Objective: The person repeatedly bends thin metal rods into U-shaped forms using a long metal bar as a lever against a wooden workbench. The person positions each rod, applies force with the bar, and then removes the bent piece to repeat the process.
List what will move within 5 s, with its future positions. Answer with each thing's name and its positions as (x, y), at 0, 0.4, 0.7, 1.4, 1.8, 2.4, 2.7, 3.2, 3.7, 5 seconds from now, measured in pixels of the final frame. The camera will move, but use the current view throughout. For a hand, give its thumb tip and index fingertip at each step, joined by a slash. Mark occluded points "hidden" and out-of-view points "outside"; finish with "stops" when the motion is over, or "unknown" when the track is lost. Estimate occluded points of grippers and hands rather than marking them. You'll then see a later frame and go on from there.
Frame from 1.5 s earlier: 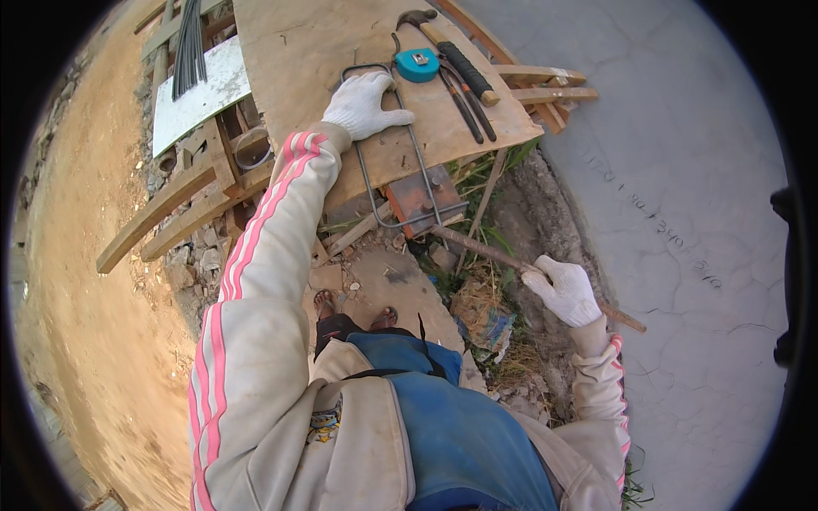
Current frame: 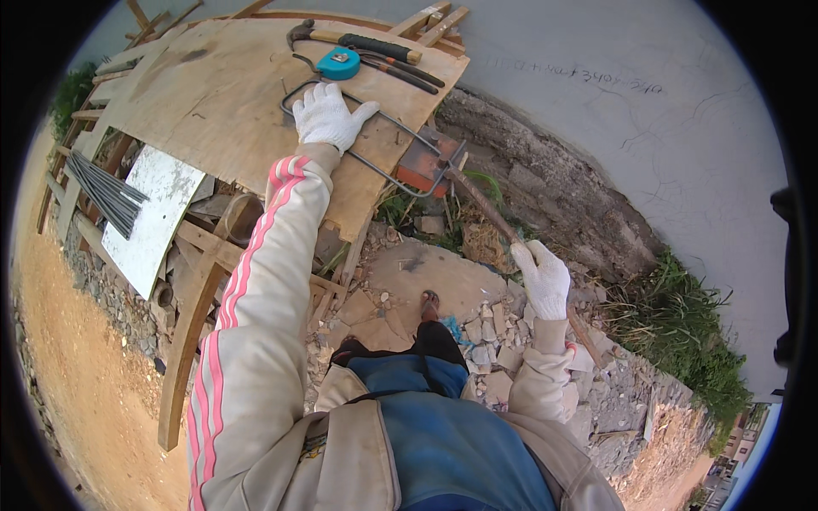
long rusty metal bending bar: (514, 238) (493, 256) (500, 269) (506, 302) (458, 319) (445, 318) (453, 317) (424, 322) (385, 308) (383, 291)
left hand: (375, 107)/(334, 89) (387, 105)/(343, 84) (384, 107)/(342, 86) (379, 102)/(338, 85) (386, 103)/(346, 84) (390, 105)/(349, 86) (388, 105)/(347, 86) (389, 109)/(350, 86) (391, 113)/(355, 92) (391, 115)/(354, 93)
right hand: (515, 248)/(524, 257) (491, 275)/(500, 282) (519, 340)/(522, 343) (532, 416)/(524, 425) (448, 446)/(437, 455) (421, 445)/(414, 457) (436, 446)/(429, 457) (392, 444)/(381, 447) (333, 413)/(321, 415) (311, 394)/(298, 398)

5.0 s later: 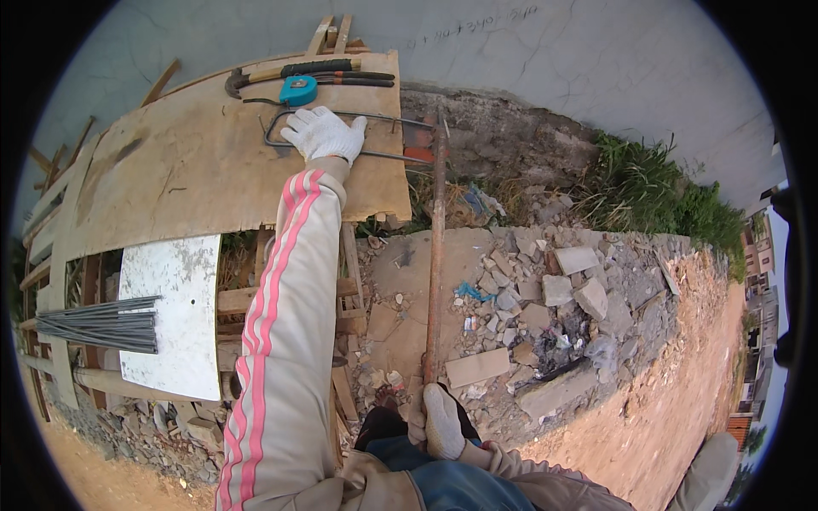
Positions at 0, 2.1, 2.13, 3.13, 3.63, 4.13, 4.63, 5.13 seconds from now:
long rusty metal bending bar: (436, 262) (450, 128) (449, 126) (463, 122) (437, 130) (439, 132) (455, 133) (456, 135)
thin steel rod bent into a rectangular loop: (351, 134) (327, 165) (329, 166) (432, 180) (401, 217) (392, 215) (402, 215) (402, 213)
left hand: (358, 121)/(314, 116) (247, 157)/(232, 159) (247, 159)/(233, 161) (395, 189)/(399, 160) (370, 304)/(363, 304) (345, 302)/(347, 309) (351, 294)/(363, 299) (351, 299)/(356, 304)
right hand: (428, 388)/(416, 402) (451, 148)/(453, 144) (444, 135)/(445, 131) (451, 128)/(448, 129) (435, 144)/(435, 145) (438, 148)/(438, 148) (449, 149)/(449, 150) (448, 146)/(450, 149)

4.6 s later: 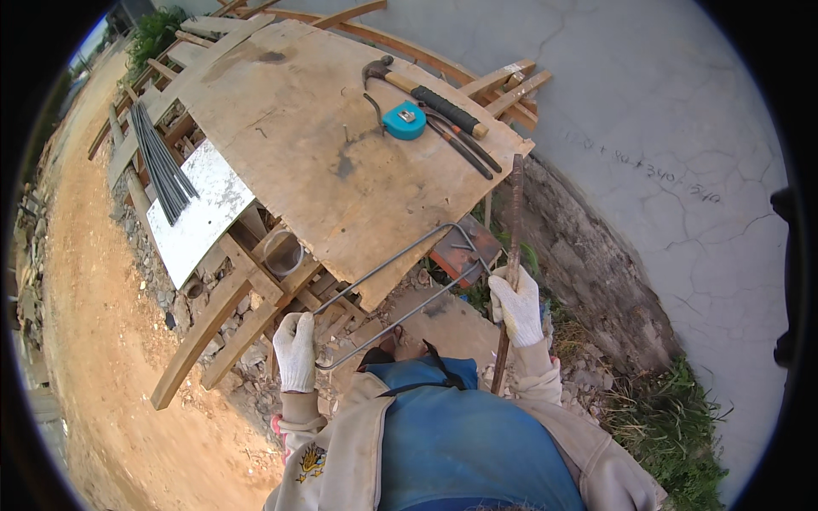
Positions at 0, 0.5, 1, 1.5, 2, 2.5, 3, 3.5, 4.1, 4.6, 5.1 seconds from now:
long rusty metal bending bar: (513, 268) (509, 272) (544, 307) (553, 280) (566, 270) (560, 275) (540, 309) (525, 328) (510, 356) (509, 376) (460, 396)
thin steel rod bent into a rectangular loop: (394, 296) (395, 295) (394, 289) (388, 284) (384, 282) (384, 282) (387, 283) (394, 293) (397, 296) (394, 288) (399, 289)
left hand: (306, 314)/(314, 323) (306, 315)/(311, 320) (300, 308)/(303, 306) (300, 305)/(301, 301) (298, 307)/(300, 303) (298, 307)/(302, 305) (304, 302)/(314, 308) (325, 303)/(336, 312) (335, 299)/(345, 311) (331, 291)/(339, 305) (343, 293)/(349, 307)
right hand: (492, 278)/(495, 277) (489, 276)/(493, 278) (548, 326)/(545, 331) (556, 289)/(566, 290) (554, 276)/(567, 270) (551, 281)/(564, 275) (536, 313)/(548, 317) (521, 332)/(528, 341) (502, 444)/(505, 446) (508, 469)/(500, 474) (428, 475)/(437, 471)

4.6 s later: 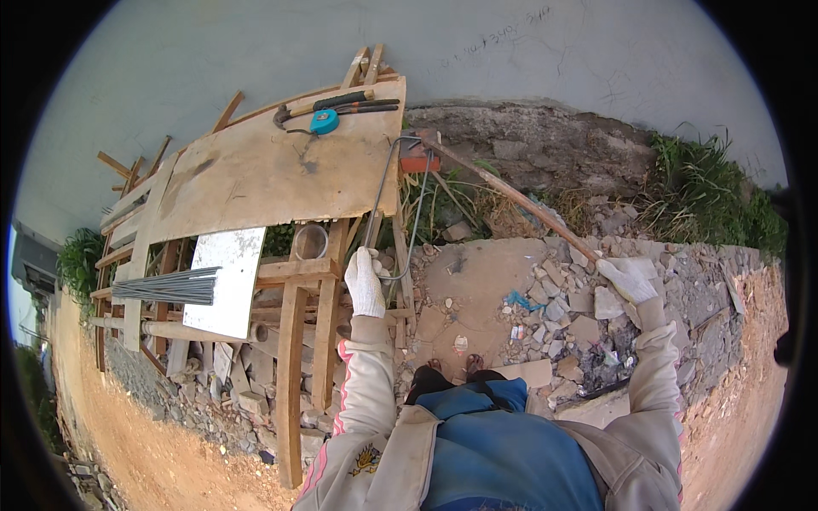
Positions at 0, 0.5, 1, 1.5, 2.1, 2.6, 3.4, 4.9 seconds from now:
long rusty metal bending bar: (527, 204) (507, 236) (516, 222) (506, 226) (476, 256) (418, 266) (559, 229) hidden
thin steel rod bent into a rectangular loop: (399, 208) (402, 207) (405, 209) (405, 207) (405, 209) (405, 212) (441, 226) hidden
left hand: (362, 248)/(375, 255) (371, 245)/(384, 252) (373, 243)/(387, 251) (370, 241)/(383, 250) (374, 245)/(387, 251) (379, 245)/(393, 251) (422, 259)/(418, 255) (230, 265)/(236, 262)
right hand: (599, 262)/(602, 278) (551, 314)/(557, 316) (574, 301)/(577, 311) (564, 312)/(567, 322) (513, 351)/(509, 364) (411, 356)/(405, 375) (550, 337)/(552, 341) (522, 306)/(527, 301)

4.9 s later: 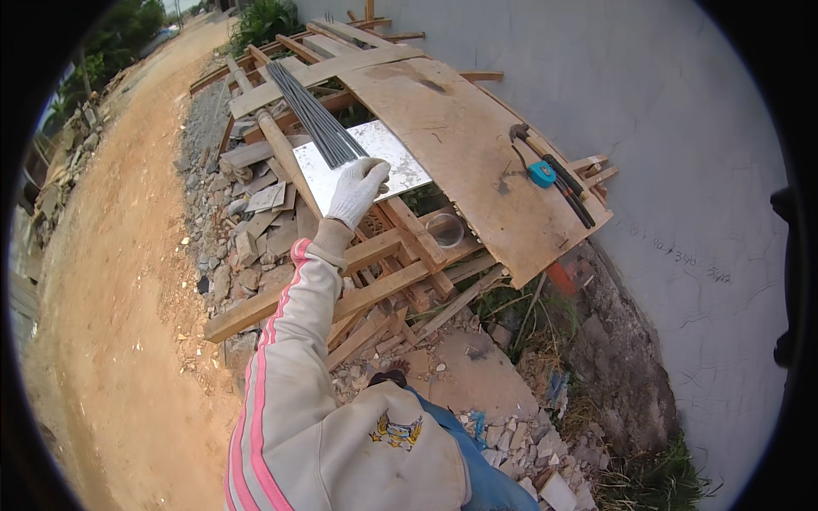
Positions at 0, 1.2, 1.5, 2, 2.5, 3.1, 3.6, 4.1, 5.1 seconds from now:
long rusty metal bending bar: hidden (625, 388) (608, 350) (606, 370) (629, 353) (622, 359) (621, 358) (633, 355) (616, 307)
long thin steel rod: hidden (381, 114) (469, 205) (560, 254) (564, 248) (560, 242) (556, 243) (555, 248) (557, 276)
left hand: (384, 167)/(386, 171) (442, 186)/(433, 178) (534, 278)/(535, 285) (596, 334)/(592, 342) (608, 328)/(599, 335) (553, 213)/(544, 202) (542, 218)/(534, 202) (542, 217)/(531, 194) (539, 213)/(521, 184)
right hand: (484, 431)/(490, 432) (601, 380)/(598, 384) (581, 367)/(589, 360) (592, 390)/(595, 390) (618, 367)/(618, 371) (610, 379)/(612, 385) (608, 377)/(609, 383) (622, 374)/(629, 377) (627, 314)/(631, 315)

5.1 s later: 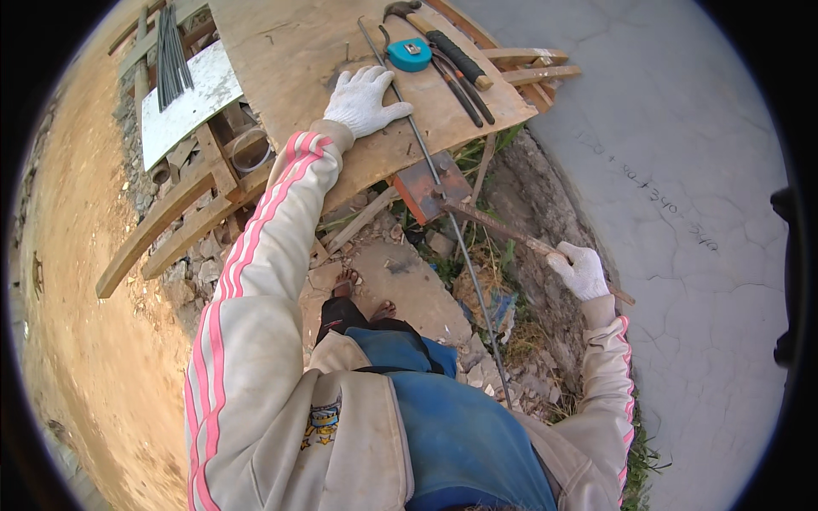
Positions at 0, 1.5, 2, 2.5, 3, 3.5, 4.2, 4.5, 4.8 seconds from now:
long rusty metal bending bar: (534, 244) (539, 247) (509, 301) (487, 325) (482, 323) (444, 335) (394, 346) (410, 335) (407, 331)
long thin steel rod: (441, 192) (453, 209) (414, 220) (399, 218) (433, 211) (416, 211) (401, 211) (414, 204) (419, 205)
left hand: (409, 107)/(389, 72) (480, 367)/(475, 386) (352, 352)/(355, 367) (287, 345)/(292, 354) (278, 345)/(292, 350) (253, 275)/(263, 263) (250, 229)/(257, 218) (238, 239)/(246, 227) (233, 235)/(242, 223)
right hand: (548, 259)/(558, 260) (542, 259)/(556, 260) (503, 309)/(516, 321) (477, 337)/(493, 348) (477, 413)/(474, 417) (413, 426)/(425, 430) (353, 418)/(360, 431) (361, 426)/(369, 435) (354, 427)/(364, 431)

